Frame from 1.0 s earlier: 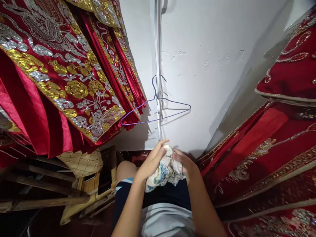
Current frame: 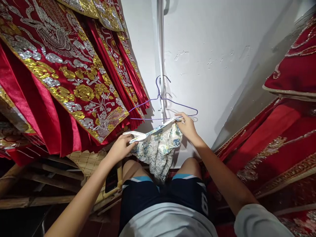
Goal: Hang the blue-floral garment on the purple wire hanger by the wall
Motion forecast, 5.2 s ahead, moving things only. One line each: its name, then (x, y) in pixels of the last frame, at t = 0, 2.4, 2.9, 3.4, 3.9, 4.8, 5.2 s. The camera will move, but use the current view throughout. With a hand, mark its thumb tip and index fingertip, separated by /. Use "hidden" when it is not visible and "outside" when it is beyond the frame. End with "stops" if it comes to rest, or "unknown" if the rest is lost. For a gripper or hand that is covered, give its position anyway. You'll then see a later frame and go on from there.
blue-floral garment: (157, 148) (163, 142) (138, 176) (157, 140) (158, 146) (161, 137) (161, 136)
purple wire hanger: (161, 104) hidden (143, 131) (159, 97) (163, 102) stops
right hand: (176, 123)/(173, 118) (203, 143)/(170, 145) (196, 133)/(191, 137) (210, 112)/(207, 115) (203, 139)/(198, 144) (168, 145)/(166, 150) (168, 108)/(166, 113)

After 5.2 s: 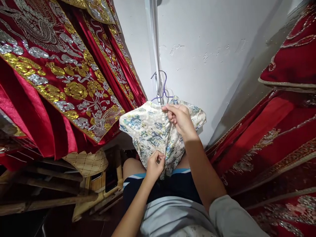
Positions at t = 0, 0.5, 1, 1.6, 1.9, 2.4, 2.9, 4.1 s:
blue-floral garment: (159, 134) (162, 138) (158, 135) (166, 156) (168, 169) (174, 162) (168, 160) (162, 145)
purple wire hanger: (162, 97) (162, 97) (162, 97) (162, 97) (162, 97) (162, 97) (162, 97) (167, 102)
left hand: (165, 156)/(165, 159) (162, 108)/(163, 111) unknown
right hand: (165, 104)/(163, 110) (164, 113)/(164, 119) (162, 146)/(161, 151) (170, 157)/(170, 157) (164, 157)/(162, 150) (170, 147)/(170, 147) (158, 145)/(160, 147) (175, 127)/(175, 128)

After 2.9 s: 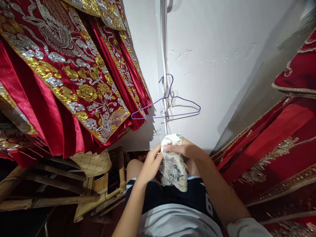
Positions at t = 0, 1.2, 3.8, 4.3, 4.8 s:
blue-floral garment: (174, 163) (167, 147) (136, 175) (158, 136) (156, 144)
purple wire hanger: (167, 103) (177, 103) hidden hidden (166, 101)
left hand: (166, 150)/(167, 151) (149, 118)/(148, 109) unknown
right hand: (164, 148)/(165, 149) (180, 130)/(181, 131) (165, 218)/(163, 149) (177, 169)/(174, 149) (170, 156)/(171, 164)

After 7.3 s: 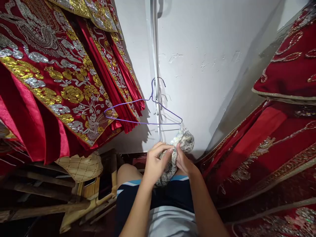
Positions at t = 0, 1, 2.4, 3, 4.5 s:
blue-floral garment: (177, 153) (152, 153) (160, 143) (146, 172) (154, 142)
purple wire hanger: (150, 107) (150, 107) (155, 102) (116, 123) (156, 94)
left hand: (169, 149)/(171, 149) (123, 141)/(127, 137) (132, 114)/(132, 113) (127, 116)/(126, 118) (137, 144)/(136, 140)

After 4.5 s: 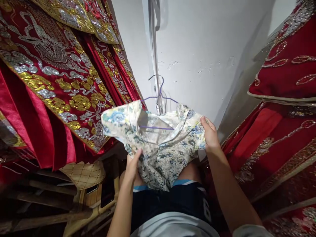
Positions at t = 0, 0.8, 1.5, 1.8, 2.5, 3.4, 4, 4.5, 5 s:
blue-floral garment: (157, 146) (160, 151) (151, 149) (154, 145) (161, 141) (159, 143) (169, 154) (174, 168) (168, 164)
purple wire hanger: (158, 100) (160, 109) stops
left hand: (140, 148)/(139, 144) (151, 166)/(145, 159) (148, 170)/(140, 163) (163, 163)/(161, 159) (167, 161)/(167, 163) (121, 138)/(121, 139) (147, 145)/(148, 146) (165, 156)/(161, 145) (151, 153)/(147, 144)
right hand: (201, 117)/(198, 119) (205, 129)/(202, 128) (162, 157)/(164, 165) (164, 163)/(165, 167) (166, 120)/(165, 121) (169, 152)/(170, 156) (173, 168)/(176, 172) (188, 142)/(174, 156) unknown

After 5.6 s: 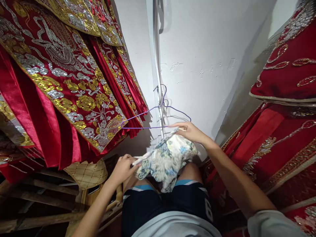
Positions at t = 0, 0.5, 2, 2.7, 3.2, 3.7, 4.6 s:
blue-floral garment: (165, 159) (166, 152) (169, 145) (159, 176) (153, 160) (150, 153) (152, 148)
left hand: (142, 165)/(140, 166) (128, 139)/(131, 141) (132, 127)/(133, 126) unknown
right hand: (177, 134)/(172, 134) (182, 125)/(192, 130) unknown

